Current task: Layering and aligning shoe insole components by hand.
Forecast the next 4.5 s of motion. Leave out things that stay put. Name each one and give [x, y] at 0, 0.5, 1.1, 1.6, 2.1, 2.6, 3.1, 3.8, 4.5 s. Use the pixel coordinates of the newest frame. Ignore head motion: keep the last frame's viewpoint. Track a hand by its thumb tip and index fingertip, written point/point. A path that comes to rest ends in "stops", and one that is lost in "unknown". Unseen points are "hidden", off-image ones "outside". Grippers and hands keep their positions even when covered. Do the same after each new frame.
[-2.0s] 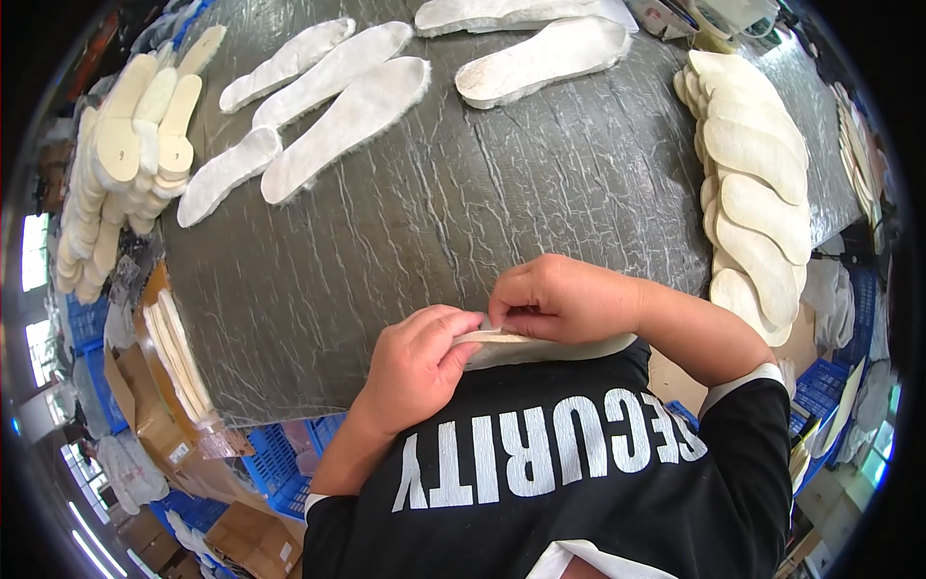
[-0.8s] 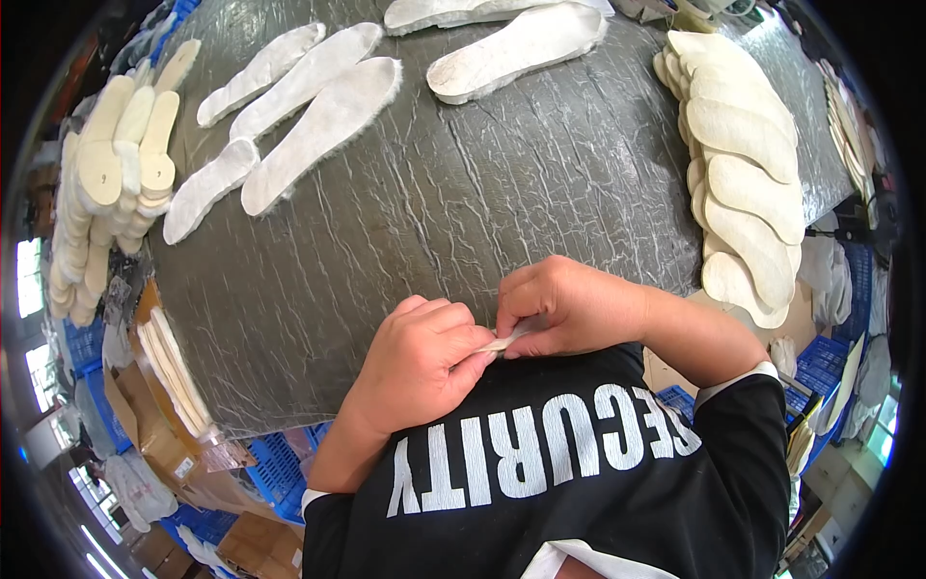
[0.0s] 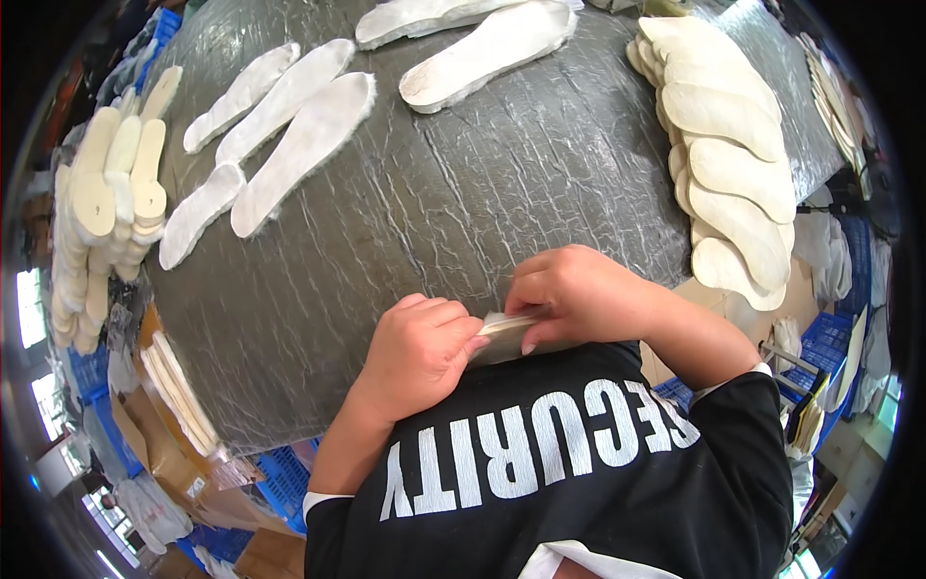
cream insole with white fur layer: [502, 333] [513, 330] [492, 213] [521, 251] [526, 327] [530, 348] [505, 342] [481, 331] [492, 318]
left hand: [481, 349]/[476, 333] [491, 347]/[484, 333] [469, 270]/[455, 263] [439, 246]/[439, 217] [468, 334]/[464, 330] [469, 332]/[459, 330] [467, 338]/[460, 337] [439, 352]/[418, 336] [441, 348]/[439, 336]
right hand: [529, 349]/[522, 318] [539, 343]/[535, 313] [519, 270]/[555, 154] [500, 231]/[432, 204] [490, 302]/[462, 285] [483, 301]/[462, 324] [515, 348]/[495, 332] [504, 338]/[513, 328] [511, 313]/[518, 306]

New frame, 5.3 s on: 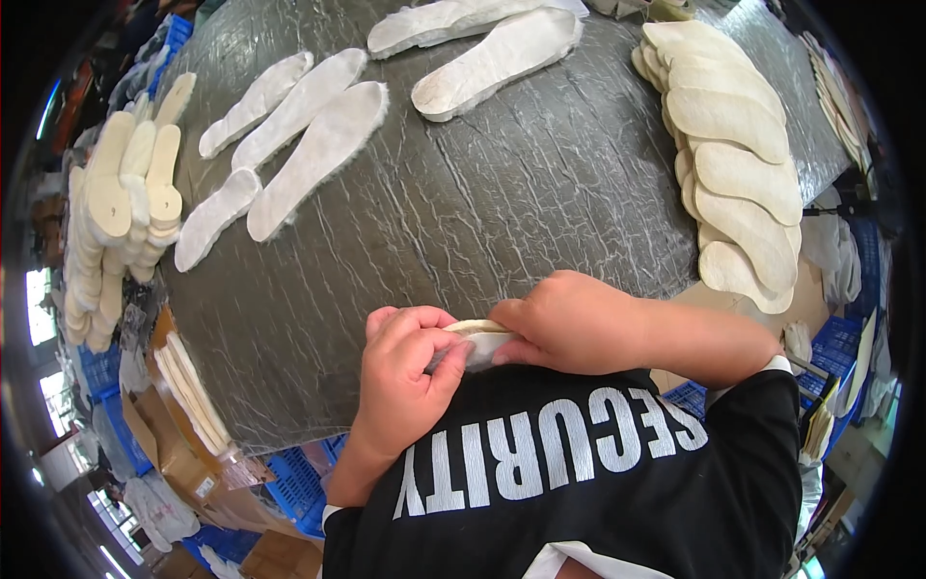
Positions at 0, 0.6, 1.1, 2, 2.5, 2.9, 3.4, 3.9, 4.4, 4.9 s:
cream insole with white fur layer: [486, 346] [486, 349] [485, 353] [497, 329] [459, 325] [456, 343] [450, 369] [453, 342] [468, 374] [516, 375]
left hand: [464, 349]/[453, 346] [453, 362]/[442, 347] [448, 348]/[438, 346] [475, 344]/[469, 342] [436, 340]/[414, 350] [408, 331]/[384, 342] [458, 438]/[365, 424] [421, 352]/[379, 346] [436, 382]/[406, 401] [480, 391]/[428, 398]
right hand: [502, 358]/[517, 336] [504, 347]/[515, 334] [504, 362]/[512, 341] [522, 323]/[497, 294] [495, 316]/[467, 280] [492, 333]/[452, 304] [488, 325]/[422, 318] [477, 318]/[429, 308] [489, 345]/[451, 353] [511, 379]/[526, 353]

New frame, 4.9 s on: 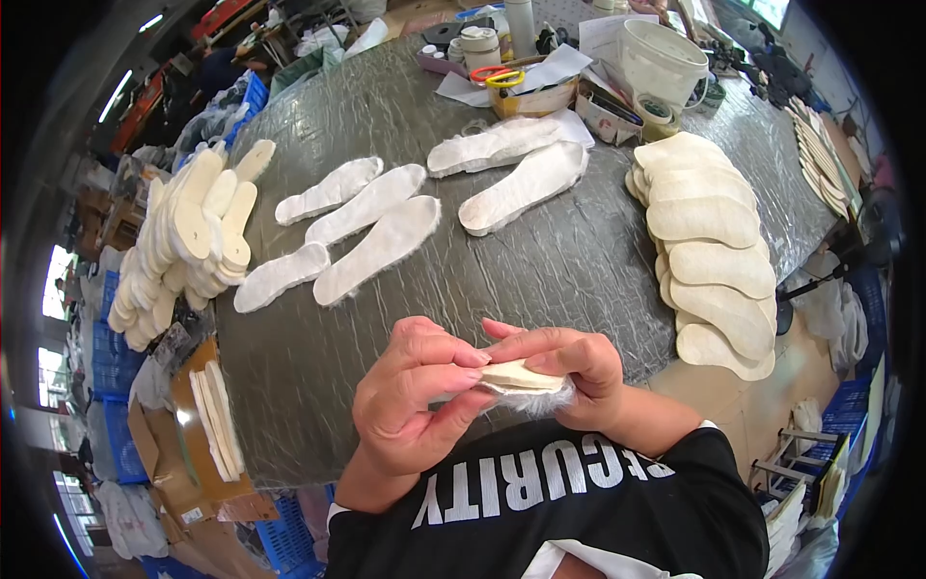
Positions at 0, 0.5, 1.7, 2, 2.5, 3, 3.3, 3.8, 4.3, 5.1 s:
cream insole with white fur layer: [521, 385] [521, 364] [500, 370] [503, 366] [500, 371] [521, 381] [508, 380] [510, 386] [529, 390] [525, 399]
left hand: [498, 394]/[468, 385] [504, 365]/[487, 365] [541, 393]/[547, 378] [540, 389]/[546, 374] [542, 390]/[541, 374] [462, 398]/[458, 362] [423, 389]/[414, 360] [438, 416]/[418, 365] [466, 397]/[455, 387] [463, 385]/[452, 373]
right hand: [517, 399]/[527, 372] [518, 364]/[525, 350] [563, 387]/[562, 374] [563, 392]/[559, 376] [567, 396]/[554, 380] [582, 387]/[578, 376] [583, 383]/[587, 377] [588, 374]/[596, 365] [584, 399]/[541, 342] [485, 370]/[480, 379]

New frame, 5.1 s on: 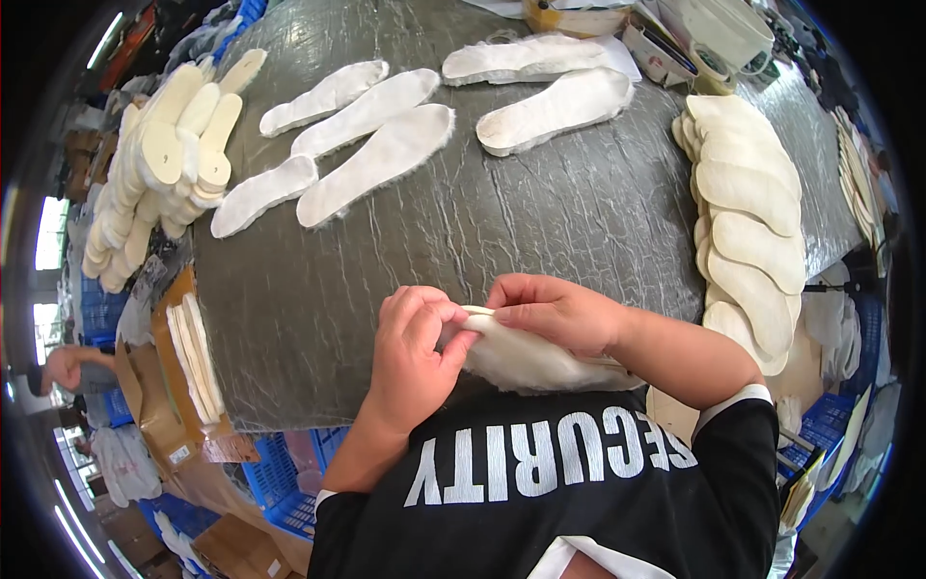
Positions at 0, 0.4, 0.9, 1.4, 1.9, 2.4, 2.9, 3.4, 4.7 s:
cream insole with white fur layer: [538, 359] [558, 352] [553, 356] [546, 354] [553, 356] [570, 343] [569, 341] [560, 301] [549, 284]
left hand: [467, 333]/[456, 320] [475, 361]/[486, 363] [479, 364]/[490, 352] [445, 366]/[442, 360] [503, 378]/[504, 354] [587, 384]/[609, 365] [584, 393]/[605, 373] [575, 344]/[586, 330] [568, 335]/[574, 326]
right hand: [495, 319]/[487, 328] [482, 298]/[487, 308] [481, 332]/[480, 323] [502, 311]/[492, 317] [513, 280]/[494, 310] [652, 415]/[591, 359] [629, 412]/[593, 361] [594, 352]/[569, 309] [596, 299]/[576, 310]

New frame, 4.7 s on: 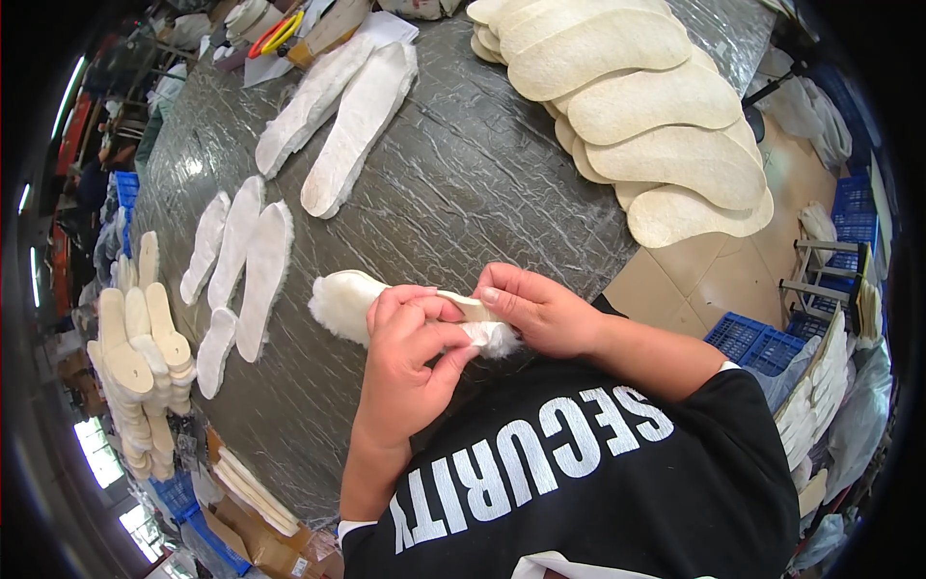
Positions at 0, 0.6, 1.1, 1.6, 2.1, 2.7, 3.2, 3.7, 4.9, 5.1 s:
cream insole with white fur layer: [420, 314] [414, 316] [413, 322] [416, 329] [417, 330] [418, 332] [415, 329] [429, 343] [392, 367] [397, 370]
left hand: [467, 348]/[461, 341] [455, 337]/[444, 332] [448, 342]/[439, 333] [456, 347]/[451, 344] [447, 348]/[438, 342] [468, 349]/[457, 350] [456, 357]/[446, 353] [465, 356]/[461, 354] [378, 290]/[379, 286] [384, 291]/[388, 292]
right hand: [479, 294]/[471, 312] [463, 338]/[461, 323] [477, 329]/[473, 321] [475, 345]/[466, 329] [483, 337]/[471, 321] [484, 349]/[478, 333] [494, 351]/[477, 338] [480, 315]/[461, 264] [394, 321]/[410, 312] [393, 314]/[410, 309]

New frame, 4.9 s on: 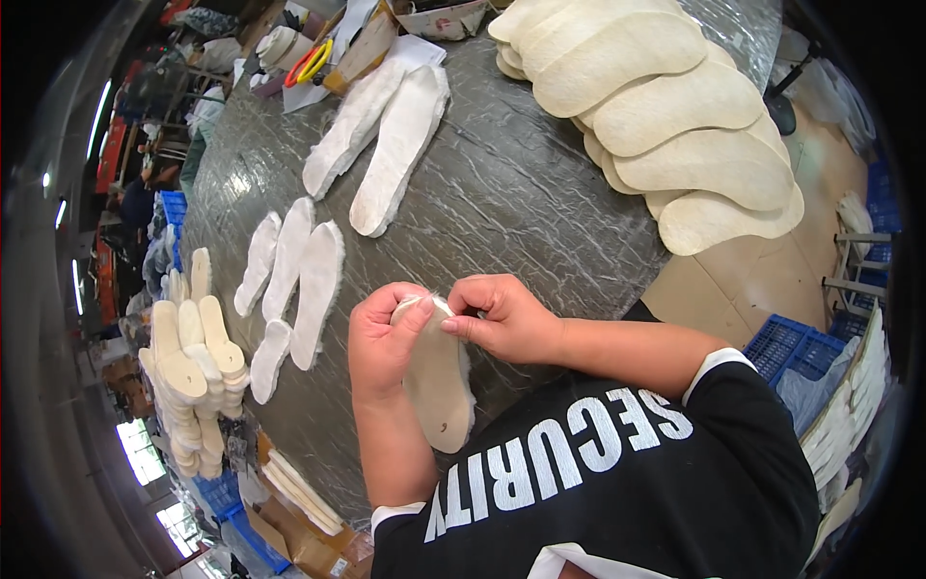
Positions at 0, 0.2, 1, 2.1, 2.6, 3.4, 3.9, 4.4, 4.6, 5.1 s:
cream insole with white fur layer: [438, 373] [443, 377] [446, 370] [393, 356] [463, 333] [442, 330] [473, 344] [464, 379] [443, 408] [451, 415]
left hand: [425, 303]/[427, 299] [431, 305]/[435, 304] [425, 286]/[436, 293] [281, 381]/[298, 375] [398, 387]/[413, 395] [388, 333]/[377, 331] [492, 450]/[484, 452] [434, 455]/[428, 447] [398, 468]/[387, 457] [402, 422]/[386, 405]
right hand: [441, 331]/[456, 323] [440, 325]/[456, 321] [451, 307]/[457, 321] [481, 401]/[426, 326] [457, 265]/[445, 210] [376, 261]/[383, 274] [401, 275]/[403, 274] [360, 347]/[384, 361] [386, 300]/[400, 323] [525, 397]/[476, 363]

